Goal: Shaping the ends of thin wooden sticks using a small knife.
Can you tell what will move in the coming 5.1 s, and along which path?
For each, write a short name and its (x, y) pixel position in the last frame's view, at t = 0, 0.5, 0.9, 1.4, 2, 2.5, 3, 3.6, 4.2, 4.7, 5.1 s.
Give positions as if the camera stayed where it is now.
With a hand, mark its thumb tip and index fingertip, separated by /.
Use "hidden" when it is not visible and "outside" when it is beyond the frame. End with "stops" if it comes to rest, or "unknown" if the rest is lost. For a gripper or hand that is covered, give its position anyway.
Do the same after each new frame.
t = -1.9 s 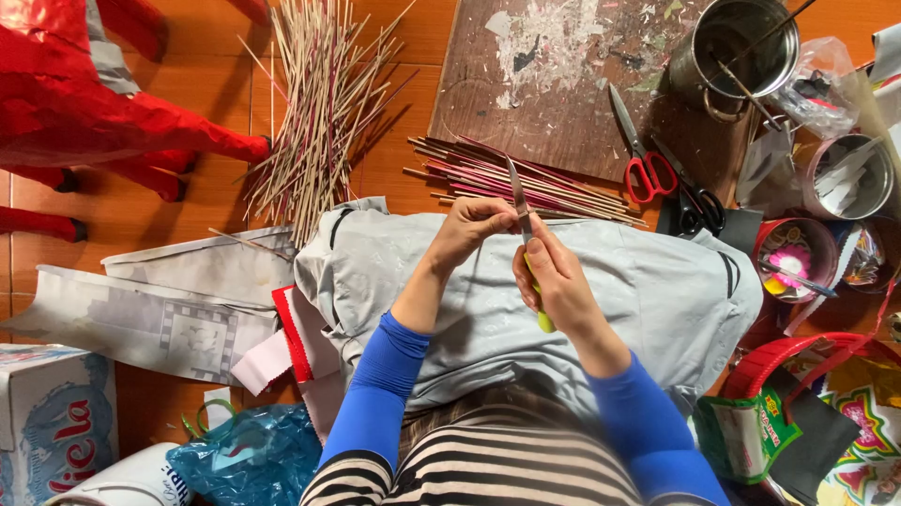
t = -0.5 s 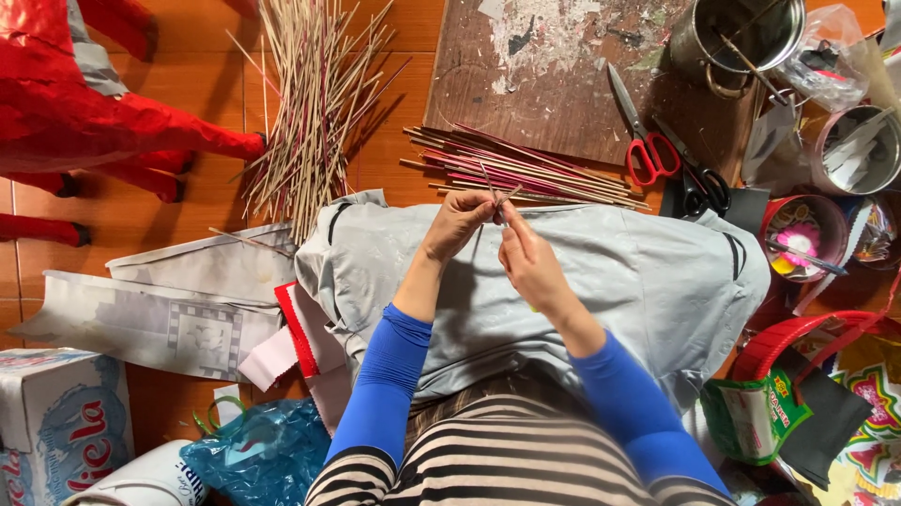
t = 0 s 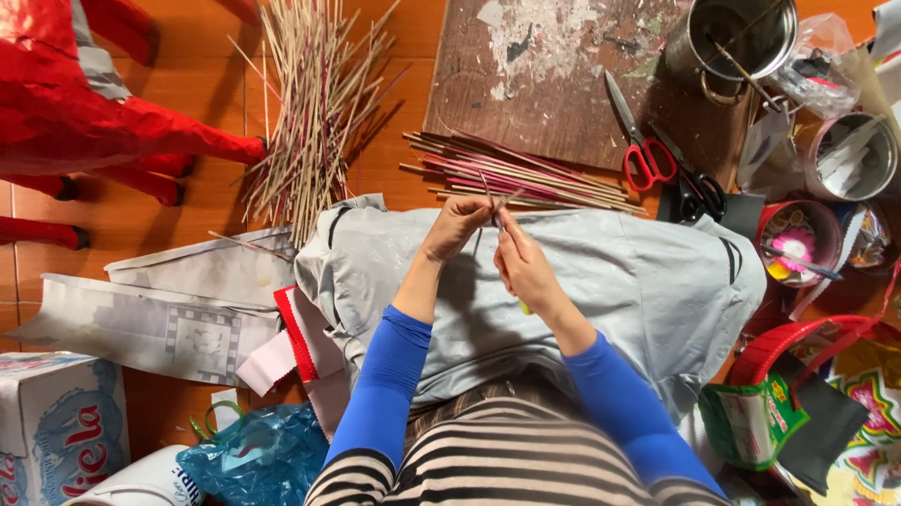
small knife with yellow-green handle: (503, 236) (503, 234) (503, 236) (503, 236) (496, 249) (512, 240) (537, 167) (537, 174) (517, 165) (527, 220) (517, 261)
thin red-tinted wooden stick: (494, 212) (494, 209) (494, 204) (503, 197) (475, 194) (419, 236) (290, 153) hidden hidden hidden hidden
thin red-tinted wooden stick: hidden hidden hidden hidden hidden hidden hidden hidden (427, 167) (470, 209) (487, 224)
left hand: (489, 208)/(499, 212) (488, 209)/(498, 209) (486, 205)/(497, 208) (472, 197)/(473, 177) (478, 198)/(477, 190) (447, 216)/(448, 212) (296, 138)/(290, 116) (396, 163)/(396, 155) (430, 173)/(426, 159) (471, 215)/(472, 200) (489, 230)/(486, 218)
right hand: (500, 237)/(496, 209) (501, 230)/(493, 204) (500, 228)/(491, 203) (502, 227)/(497, 204) (490, 237)/(482, 215) (505, 210)/(508, 195) (538, 167)/(537, 161) (525, 168)/(525, 163) (506, 183)/(509, 177) (532, 216)/(509, 185) (523, 262)/(497, 218)

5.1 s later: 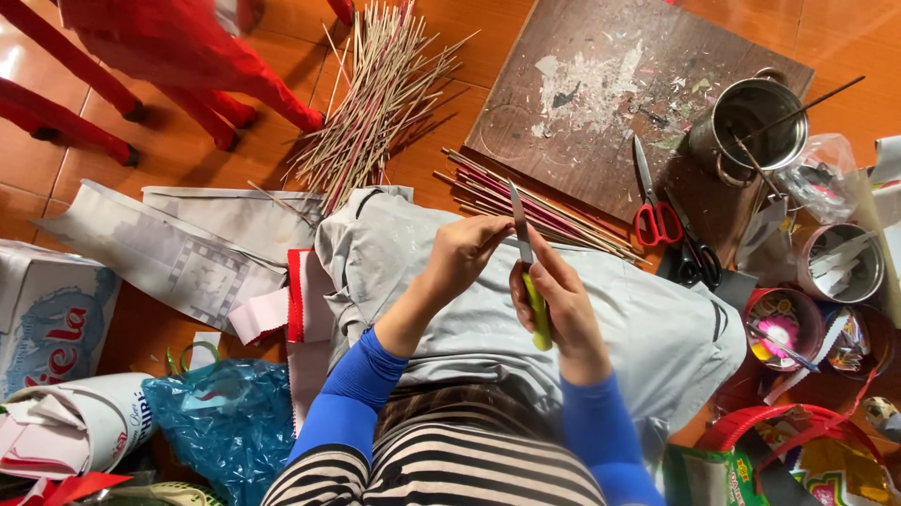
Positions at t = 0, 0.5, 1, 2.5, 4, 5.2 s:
small knife with yellow-green handle: (528, 264) (530, 268) (532, 270) (537, 277) (524, 266) (508, 258)
thin red-tinted wooden stick: (510, 228) (513, 232) (515, 234) (523, 243) (513, 245) (499, 238)
left hand: (510, 234)/(510, 221) (516, 237)/(514, 226) (515, 238)/(516, 226) (520, 251)/(514, 253) (518, 245)/(524, 254) (495, 236)/(509, 247)
right hand: (534, 264)/(520, 223) (541, 269)/(521, 233) (539, 270)/(524, 233) (545, 275)/(532, 252) (529, 259)/(514, 225) (515, 254)/(505, 221)

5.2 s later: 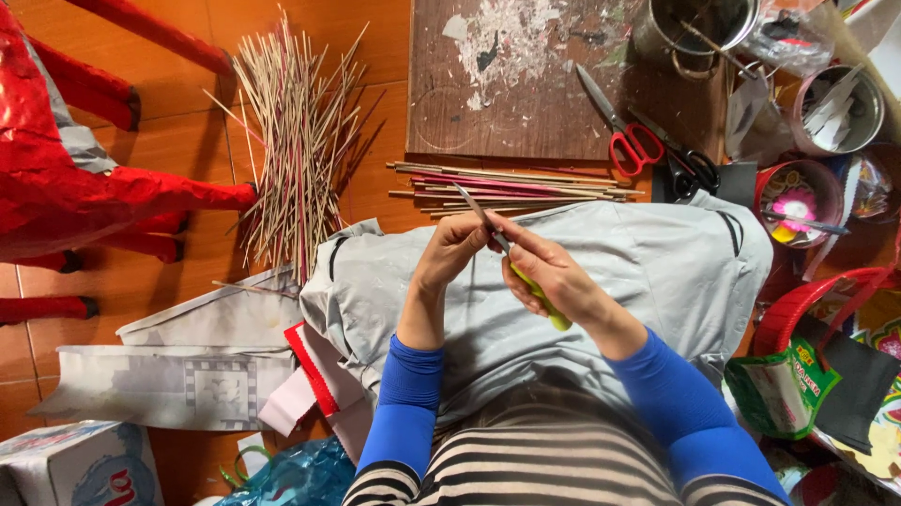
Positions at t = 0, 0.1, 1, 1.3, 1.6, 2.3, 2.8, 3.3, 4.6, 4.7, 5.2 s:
small knife with yellow-green handle: (510, 254) (509, 250) (503, 247) (503, 249) (503, 252) (497, 249) (490, 248) (488, 247) (484, 254) (484, 255) (484, 248)
thin red-tinted wooden stick: (490, 235) (492, 232) (481, 227) (483, 225) (485, 228) (482, 225) (481, 218) (481, 216) (475, 215) (476, 211) (291, 189)
left hand: (485, 232)/(503, 234) (486, 232)/(498, 236) (481, 221)/(497, 224) (479, 223)/(494, 232) (483, 221)/(497, 225) (474, 215)/(490, 227) (469, 212)/(487, 226) (469, 210)/(487, 227) (475, 224)/(475, 214) (473, 223)/(473, 213) (357, 187)/(365, 182)
right hand: (515, 249)/(489, 217) (515, 246)/(489, 214) (504, 240)/(483, 209) (501, 244)/(480, 211) (502, 244)/(485, 213) (495, 240)/(479, 217) (489, 238)/(476, 217) (487, 238)/(475, 218) (476, 237)/(469, 217) stops

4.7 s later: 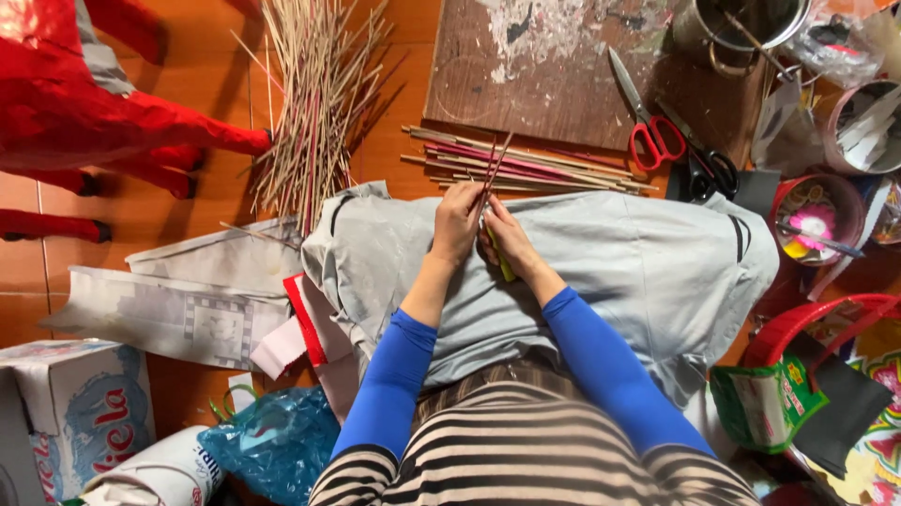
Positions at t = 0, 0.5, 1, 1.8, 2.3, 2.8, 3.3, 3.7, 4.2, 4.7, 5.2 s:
small knife with yellow-green handle: (491, 232) (493, 225) (505, 184) (489, 186) (533, 215) (513, 264) (515, 268) (523, 271) (541, 270) (546, 266) (571, 286)
thin red-tinted wooden stick: (489, 186) (302, 137) (288, 119) hidden hidden hidden hidden hidden hidden hidden hidden
thin pale wooden stick: hidden hidden hidden (456, 181) (469, 220) (486, 232) (490, 233) (501, 236) (518, 240) (527, 238) (547, 253)
left hand: (484, 197)/(486, 186) (369, 143)/(377, 139) (301, 154)/(291, 131) (447, 197)/(452, 176) (466, 224)/(463, 215) (486, 233)/(478, 226) (491, 235)/(482, 232) (501, 234)/(501, 231) (517, 237)/(520, 234) (522, 235)/(527, 231) (540, 251)/(538, 246)
right hand: (485, 212)/(480, 190) (489, 211)/(483, 192) (508, 184)/(505, 177) (480, 196)/(492, 191) (515, 226)/(502, 189) (529, 261)/(492, 224) (528, 268)/(497, 226) (534, 271)/(507, 232) (551, 270)/(531, 250) (556, 264)/(539, 253) (581, 283)/(558, 271)

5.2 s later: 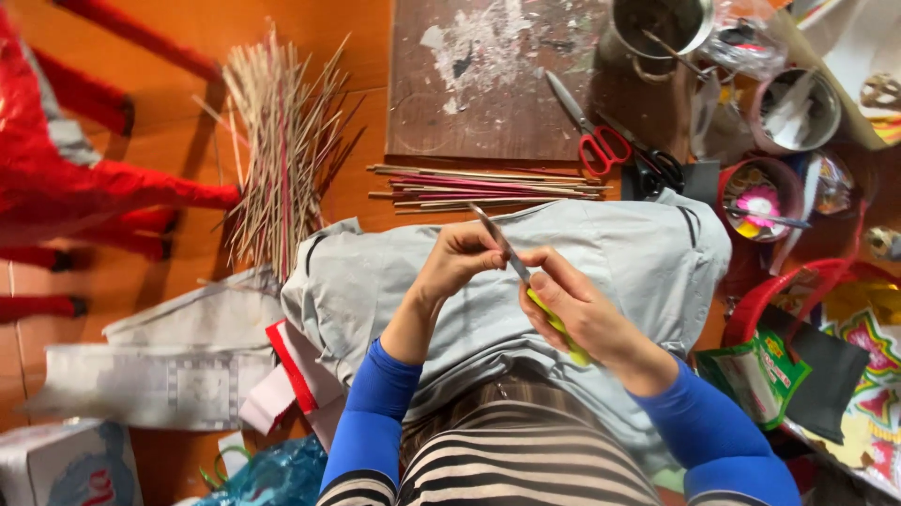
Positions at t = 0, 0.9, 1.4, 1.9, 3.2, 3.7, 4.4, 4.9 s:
small knife with yellow-green handle: (528, 281) (518, 251) (513, 252) (510, 251) stops
thin pale wooden stick: (505, 257) (490, 223) (494, 232) (485, 228) (485, 225) (492, 224) (489, 221) (508, 210)
left hand: (501, 259)/(499, 255) (481, 228)/(490, 221) (487, 234)/(496, 232) (478, 221)/(489, 223) (478, 219)/(486, 225) (487, 227)/(495, 232) stops
right hand: (536, 276)/(516, 270) (518, 246)/(507, 200) (518, 250)/(494, 211) (504, 246)/(487, 210) (498, 242)/(490, 208) (507, 243)/(490, 222) (498, 241)/(486, 225) (504, 237)/(493, 221)

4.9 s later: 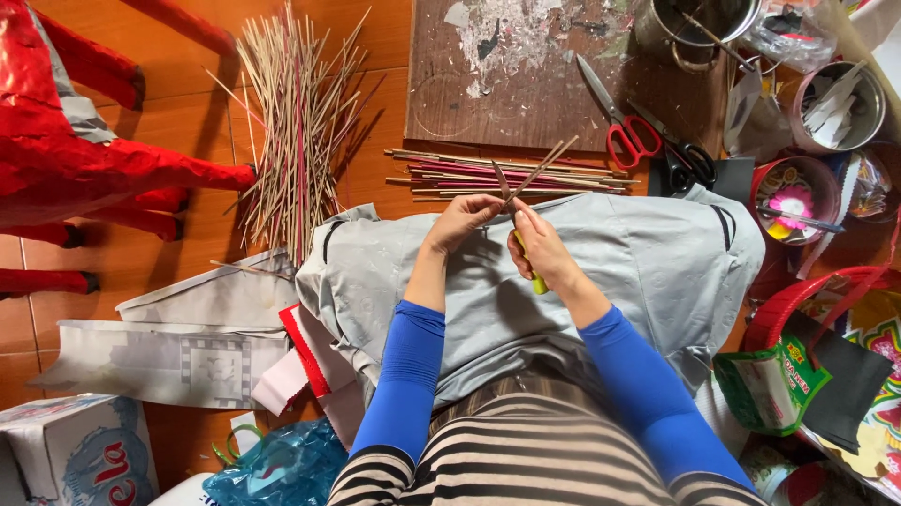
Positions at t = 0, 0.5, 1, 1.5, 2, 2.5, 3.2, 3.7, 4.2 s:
small knife with yellow-green handle: (518, 226) (514, 229) (508, 234) (509, 232) (510, 230) (512, 228) (488, 247) (485, 183) (486, 187)
thin pale wooden stick: (524, 186) (539, 176) (547, 156) (568, 135) (592, 113) (597, 99) (338, 153) hidden hidden
left hand: (498, 207)/(506, 206) (498, 204)/(503, 210) (492, 208)/(497, 215) (495, 207)/(501, 213) (495, 206)/(503, 210) (498, 202)/(506, 201) (354, 142)/(348, 132) (329, 163)/(316, 153) (395, 172)/(391, 165)
right hand: (518, 215)/(507, 197) (512, 215)/(493, 204) (506, 220)/(489, 201) (509, 216)/(488, 206) (512, 214)/(492, 203) (511, 212)/(496, 199) (483, 231)/(477, 217) (484, 201)/(488, 193) (482, 202)/(488, 196)

